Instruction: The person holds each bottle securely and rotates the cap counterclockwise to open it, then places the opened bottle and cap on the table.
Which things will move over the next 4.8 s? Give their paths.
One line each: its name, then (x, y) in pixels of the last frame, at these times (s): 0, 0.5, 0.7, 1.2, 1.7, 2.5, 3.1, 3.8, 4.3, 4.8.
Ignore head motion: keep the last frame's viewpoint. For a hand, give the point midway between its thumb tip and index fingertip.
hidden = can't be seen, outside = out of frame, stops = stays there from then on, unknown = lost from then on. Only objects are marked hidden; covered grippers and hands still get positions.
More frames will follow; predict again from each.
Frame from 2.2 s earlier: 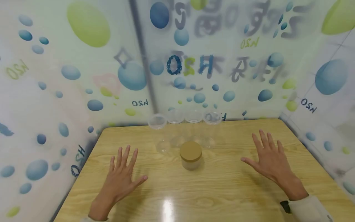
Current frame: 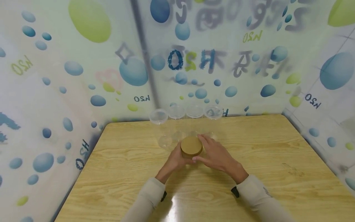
short clear plastic jar: (191, 155) (191, 151) (192, 148) (193, 145) stops
brown round lid: (191, 146) (194, 141) (195, 139) (196, 136) (198, 139) stops
left hand: (188, 151) (189, 147) (191, 144) (193, 140) (195, 142) (194, 142) (196, 145) (194, 142) (196, 143) (197, 145)
right hand: (192, 147) (190, 143) (192, 140) (191, 137) (191, 142) (191, 143) (191, 145) (195, 139) (192, 141) (192, 144)

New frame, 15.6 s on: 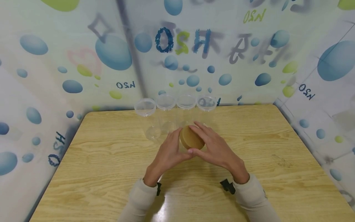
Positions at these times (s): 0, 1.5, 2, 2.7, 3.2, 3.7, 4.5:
short clear plastic jar: (186, 144) (185, 142) (182, 140) (175, 138) (160, 143) (146, 147) (128, 142)
brown round lid: (192, 138) (194, 139) (197, 137) (203, 137) (209, 138) (218, 140) (222, 144)
left hand: (187, 141) (186, 142) (183, 140) (175, 138) (159, 144) (143, 149) (121, 141)
right hand: (186, 139) (187, 139) (191, 135) (197, 137) (203, 138) (213, 139) (221, 141)

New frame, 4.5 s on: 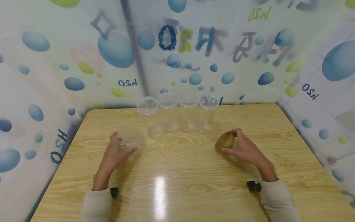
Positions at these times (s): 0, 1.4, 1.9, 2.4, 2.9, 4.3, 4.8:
tall clear plastic jar: (151, 121) (151, 121) (151, 121) (151, 122) (150, 125) (179, 141) (187, 144)
clear round lid: (148, 105) (148, 105) (148, 105) (147, 105) (146, 110) (185, 132) (199, 138)
left hand: (123, 140) (120, 129) (140, 119) (149, 114) (149, 118) (182, 138) (188, 143)
right hand: (223, 140) (224, 146) (223, 147) (224, 147) (224, 147) (208, 131) (196, 137)

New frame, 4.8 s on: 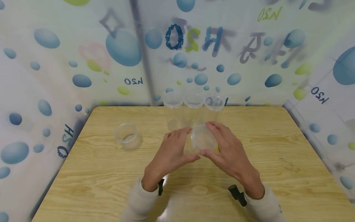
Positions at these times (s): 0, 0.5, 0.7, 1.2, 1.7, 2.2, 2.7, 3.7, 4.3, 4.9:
tall clear plastic jar: (191, 144) (193, 147) (192, 147) (191, 149) (190, 154) (190, 146) stops
clear round lid: (204, 138) (206, 141) (206, 142) (204, 144) (202, 151) (201, 139) stops
left hand: (192, 143) (194, 145) (193, 145) (194, 148) (194, 155) (192, 144) stops
right hand: (201, 137) (198, 140) (198, 140) (197, 144) (196, 152) (200, 142) (198, 141) (202, 137) (197, 138) (196, 141)

